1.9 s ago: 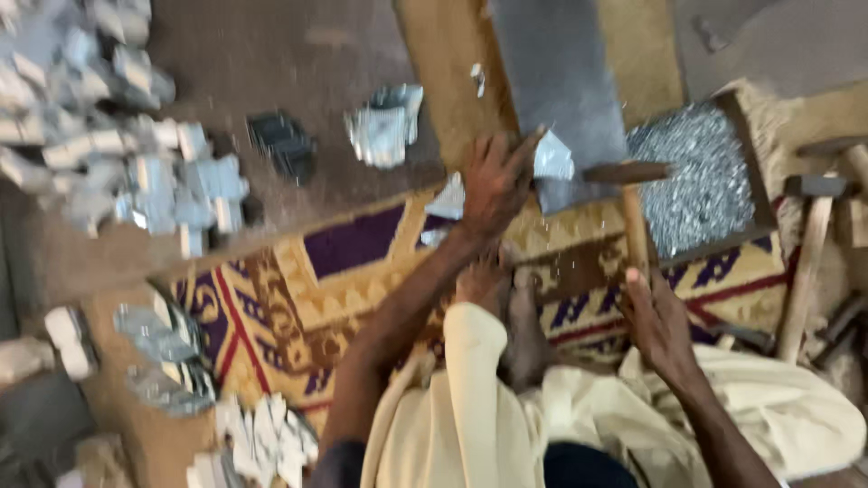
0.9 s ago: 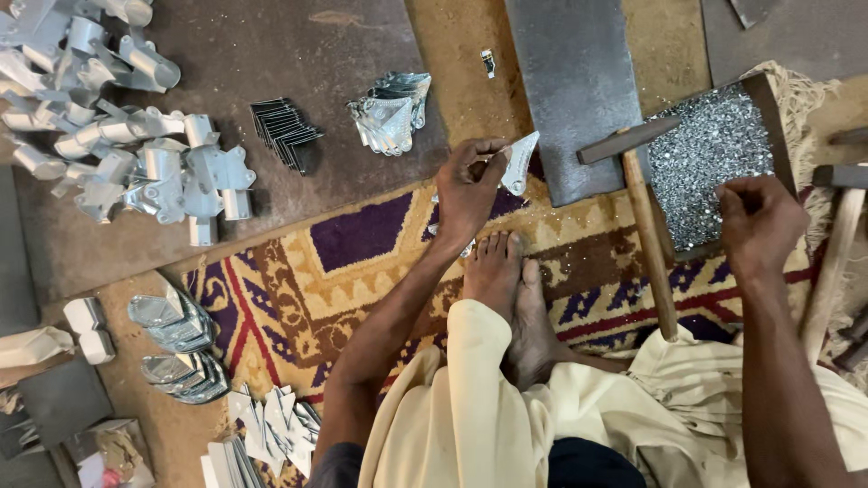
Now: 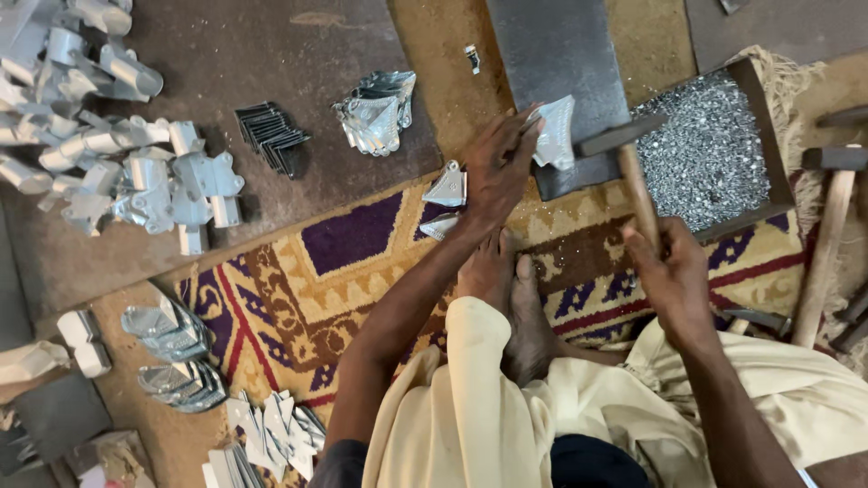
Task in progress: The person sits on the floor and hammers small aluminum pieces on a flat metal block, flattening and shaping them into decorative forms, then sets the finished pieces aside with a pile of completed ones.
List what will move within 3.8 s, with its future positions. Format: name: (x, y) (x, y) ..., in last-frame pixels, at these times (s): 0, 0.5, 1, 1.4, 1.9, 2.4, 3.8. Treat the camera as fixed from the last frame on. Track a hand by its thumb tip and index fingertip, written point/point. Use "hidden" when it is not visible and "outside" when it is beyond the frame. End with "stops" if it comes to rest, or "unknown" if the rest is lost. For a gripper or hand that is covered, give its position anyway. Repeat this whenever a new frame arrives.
wooden-handled hammer: (639, 197) (645, 221) (642, 221) (758, 230) (606, 192) (614, 211) (614, 211)
triangular aluminum piece: (553, 133) (562, 139) (560, 144) (552, 131) (488, 130) (378, 117) (378, 117)
left hand: (537, 127)/(534, 103) (545, 138)/(548, 115) (541, 150)/(547, 122) (534, 135)/(541, 108) (475, 133)/(460, 129) (373, 143)/(346, 142) (440, 227)/(416, 199)
right hand: (624, 234)/(639, 247) (650, 265)/(636, 283) (636, 254)/(650, 237) (687, 270)/(670, 263) (607, 233)/(606, 262) (656, 219)/(654, 244) (701, 212)/(704, 212)

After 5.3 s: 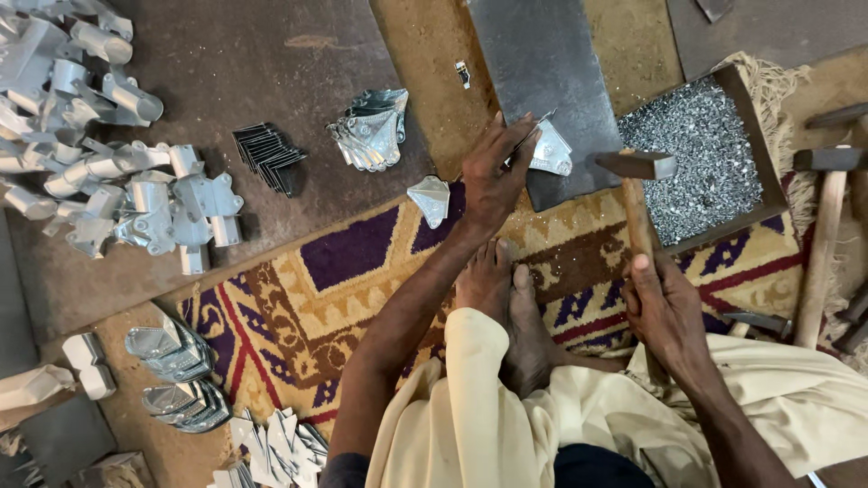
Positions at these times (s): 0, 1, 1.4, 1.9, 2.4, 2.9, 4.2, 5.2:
wooden-handled hammer: (639, 224) (637, 214) (711, 242) (621, 197) (635, 218) (635, 218) (608, 223) (747, 212)
triangular aluminum piece: (549, 149) (546, 151) (549, 153) (484, 134) (497, 164) (503, 157) (553, 152) (544, 143)
left hand: (534, 138)/(531, 123) (531, 149)/(540, 121) (531, 150)/(541, 121) (484, 136)/(464, 123) (481, 159)/(478, 155) (489, 154)/(483, 151) (533, 150)/(536, 129) (525, 145)/(532, 119)
right hand: (643, 266)/(630, 285) (630, 255)/(657, 245) (663, 268)/(643, 261) (650, 203)/(625, 229) (699, 181)/(704, 176) (601, 194)/(602, 185) (619, 265)/(626, 282) (702, 264)/(675, 259)

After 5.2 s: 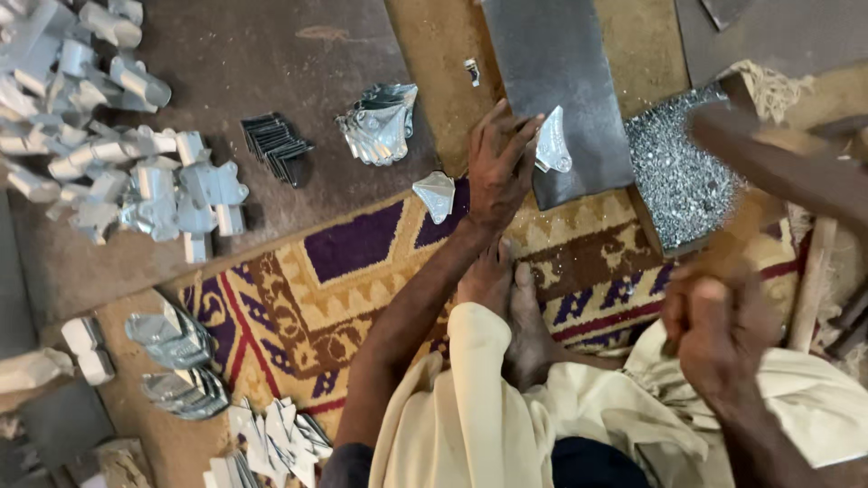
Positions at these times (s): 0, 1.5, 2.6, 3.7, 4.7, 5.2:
wooden-handled hammer: (749, 217) (608, 206) (608, 206) (659, 236) (637, 213) (628, 216)
triangular aluminum piece: (552, 142) (380, 128) stops
triangular aluminum piece: (435, 194) (439, 198) (476, 165) (562, 153) (552, 143) (551, 147)
left hand: (533, 145)/(541, 119) (465, 186)/(424, 159) (466, 171)/(464, 176) (542, 145)/(545, 128) (535, 139)/(540, 111) (528, 146)/(538, 116)
right hand: (703, 266)/(677, 261) (672, 220)/(679, 226) (571, 211)/(604, 181) (647, 265)/(642, 263) (632, 267)/(627, 273) (623, 254)/(630, 246)

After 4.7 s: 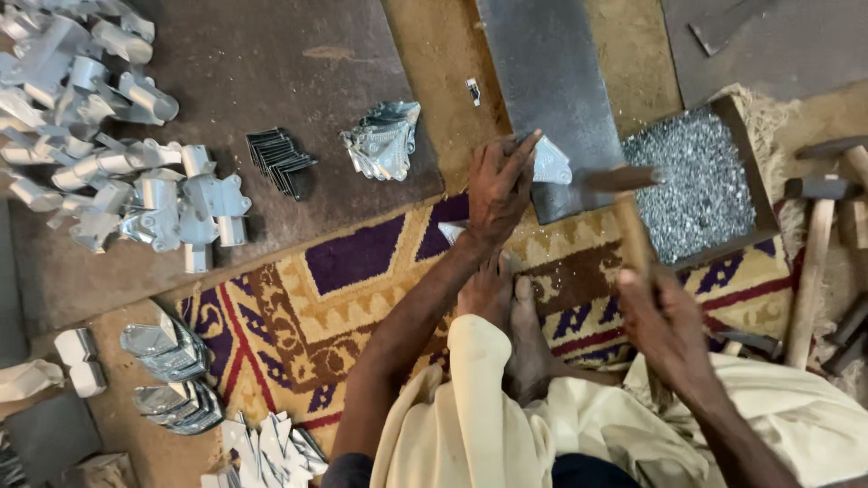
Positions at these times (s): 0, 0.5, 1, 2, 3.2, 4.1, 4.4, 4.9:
wooden-handled hammer: (632, 230) (623, 234) (616, 237) (616, 237) (610, 240) (739, 236) (617, 225) (603, 213)
triangular aluminum piece: (551, 161) (550, 165) (498, 181) (517, 170) (558, 169) (547, 159) (546, 160) (386, 145)
left hand: (533, 158)/(538, 131) (527, 165)/(536, 136) (480, 176)/(473, 162) (498, 167)/(490, 171) (540, 168)/(543, 149) (530, 162)/(534, 138) (529, 159)/(529, 139) (386, 149)/(365, 152)
right hand: (629, 282)/(624, 289) (620, 270)/(626, 262) (700, 176)/(710, 170) (563, 213)/(578, 192) (621, 278)/(619, 290) (679, 284)/(661, 287) (619, 269)/(621, 281) (606, 245)/(600, 267)

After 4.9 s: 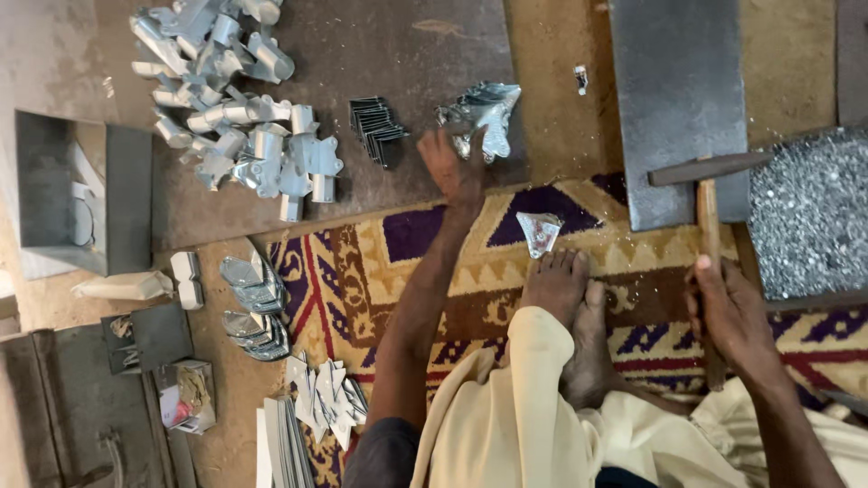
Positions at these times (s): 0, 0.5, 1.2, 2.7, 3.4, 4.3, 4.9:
wooden-handled hammer: (708, 230) (710, 256) (710, 256) (751, 274) (731, 261) (721, 248) (741, 260)
triangular aluminum piece: (538, 232) (543, 229) (572, 190) (660, 177) (662, 177) (657, 163) (604, 176)
left hand: (482, 130)/(460, 131) (544, 238)/(540, 205) (559, 188)/(560, 185) (640, 166)/(646, 148) (640, 169)/(651, 144) (627, 158)/(626, 136) (581, 168)/(574, 162)
right hand: (705, 265)/(692, 289) (795, 265)/(804, 267) (674, 213)/(685, 200) (749, 314)/(742, 307) (727, 300)/(740, 295) (717, 296)/(698, 323) (838, 217)/(837, 222)

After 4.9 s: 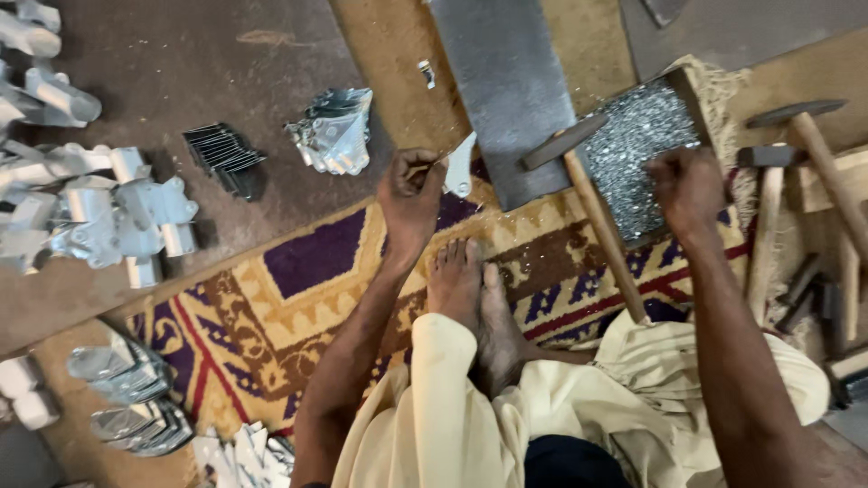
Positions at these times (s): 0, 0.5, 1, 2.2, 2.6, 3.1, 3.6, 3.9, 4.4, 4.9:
wooden-handled hammer: (595, 214) (595, 214) (595, 214) (575, 223) (574, 220) (591, 224) (727, 245) (590, 210) (565, 171) (565, 171)
triangular aluminum piece: (460, 165) (467, 168) (471, 158) (513, 155) (512, 154) (511, 157) (503, 144) (501, 145) (328, 143) (328, 143)
left hand: (442, 161)/(435, 156) (454, 161)/(451, 151) (456, 155)/(446, 157) (498, 150)/(499, 132) (498, 153)/(500, 132) (499, 161)/(503, 138) (491, 146)/(494, 121) (490, 146)/(489, 121) (339, 143)/(308, 145) (354, 147)/(275, 127)
right hand: (653, 162)/(654, 166) (656, 178)/(676, 155) (533, 215)/(584, 155) (588, 268)/(591, 271) (586, 265)/(589, 267) (593, 260)/(597, 259) (650, 284)/(632, 277) (589, 252)/(590, 271) (563, 205)/(577, 201) (360, 152)/(355, 60)

